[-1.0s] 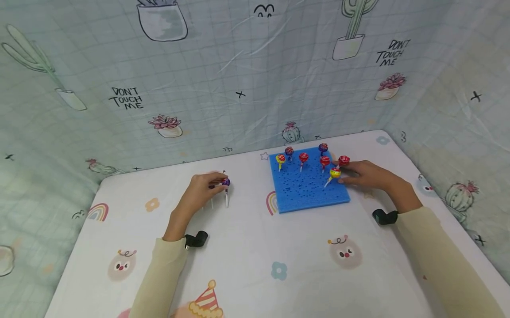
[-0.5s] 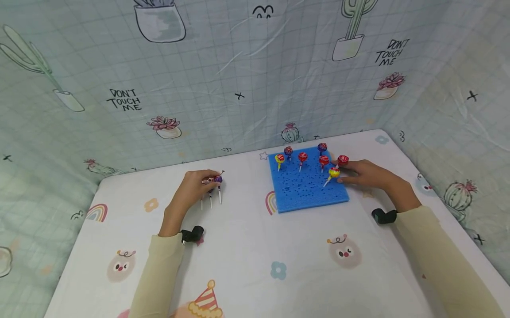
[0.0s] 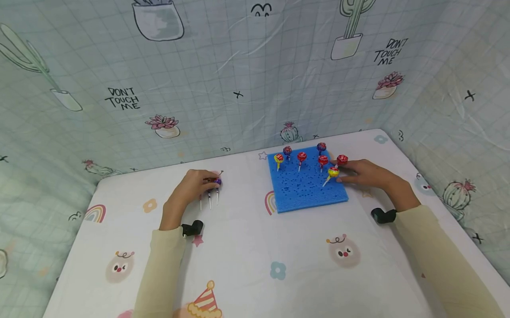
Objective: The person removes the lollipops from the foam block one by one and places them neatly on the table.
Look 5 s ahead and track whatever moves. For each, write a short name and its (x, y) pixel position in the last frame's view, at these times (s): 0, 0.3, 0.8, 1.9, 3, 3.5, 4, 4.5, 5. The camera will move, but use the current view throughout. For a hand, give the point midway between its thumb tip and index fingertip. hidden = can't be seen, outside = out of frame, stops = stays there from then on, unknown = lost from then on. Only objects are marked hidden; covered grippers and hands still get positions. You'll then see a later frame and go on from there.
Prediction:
left hand: (217, 182) (217, 181) (216, 185) (239, 177) (284, 147) (287, 146) (290, 148) (290, 149) (292, 145)

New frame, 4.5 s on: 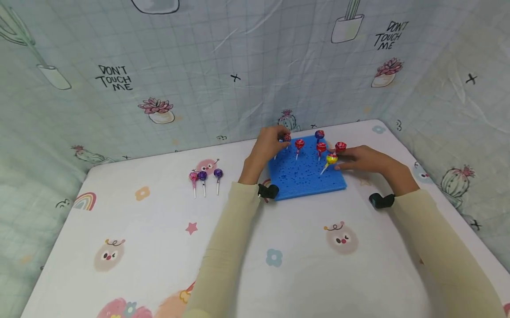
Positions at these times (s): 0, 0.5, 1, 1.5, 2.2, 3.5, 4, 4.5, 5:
purple lollipop: (286, 139) (288, 135) (285, 129) (274, 127) (263, 124) (217, 156) stops
left hand: (289, 138) (291, 134) (289, 127) (277, 126) (265, 121) (219, 156) stops

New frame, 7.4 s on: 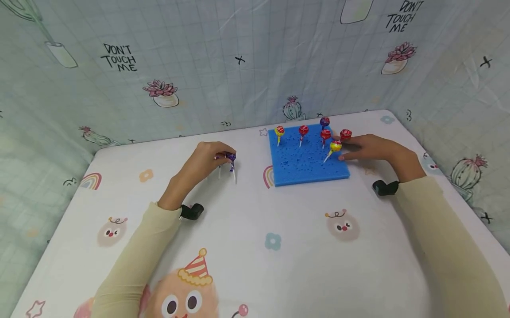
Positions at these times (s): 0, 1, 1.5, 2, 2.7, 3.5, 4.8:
left hand: (230, 158) (229, 155) (231, 157) (229, 160) (229, 157) (281, 123) (324, 116)

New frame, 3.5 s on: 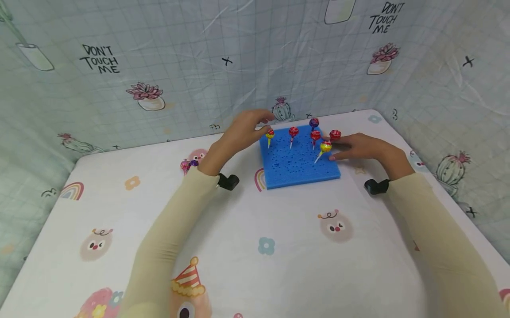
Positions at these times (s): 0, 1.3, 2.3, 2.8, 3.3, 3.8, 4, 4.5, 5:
purple lollipop: (314, 124) (314, 124) (315, 121) (315, 105) (311, 102) (313, 101) (310, 104) (288, 111) (272, 108)
left hand: (271, 124) (313, 117) (313, 119) (314, 104) (310, 99) (311, 99) (308, 103) (291, 108) (273, 107)

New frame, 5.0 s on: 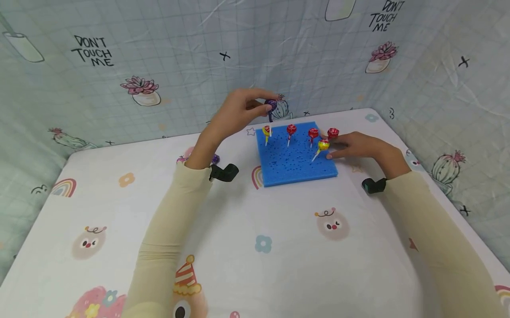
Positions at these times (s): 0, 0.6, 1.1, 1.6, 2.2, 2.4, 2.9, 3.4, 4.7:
purple lollipop: (271, 106) (253, 113) (238, 123) (227, 134) (224, 145) (224, 147) (223, 151) (221, 151) (221, 157)
left hand: (272, 105) (254, 113) (239, 124) (227, 135) (223, 143) (224, 147) (222, 150) (222, 151) (220, 154)

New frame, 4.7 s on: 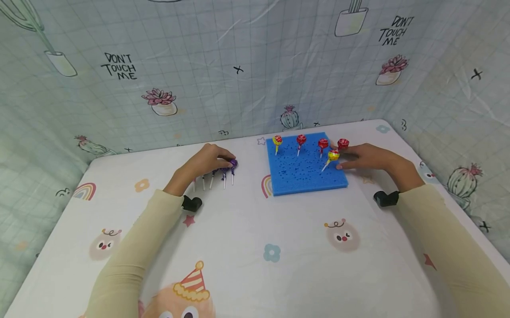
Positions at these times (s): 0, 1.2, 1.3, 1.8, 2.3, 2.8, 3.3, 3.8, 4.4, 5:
yellow lollipop: (277, 141) (277, 141) (277, 141) (279, 140) (276, 139) (278, 136) (277, 130) (277, 133) (275, 129) (262, 131)
left hand: (232, 162) (266, 138) (270, 137) (281, 139) (278, 139) (279, 135) (278, 129) (278, 130) (276, 127) (263, 129)

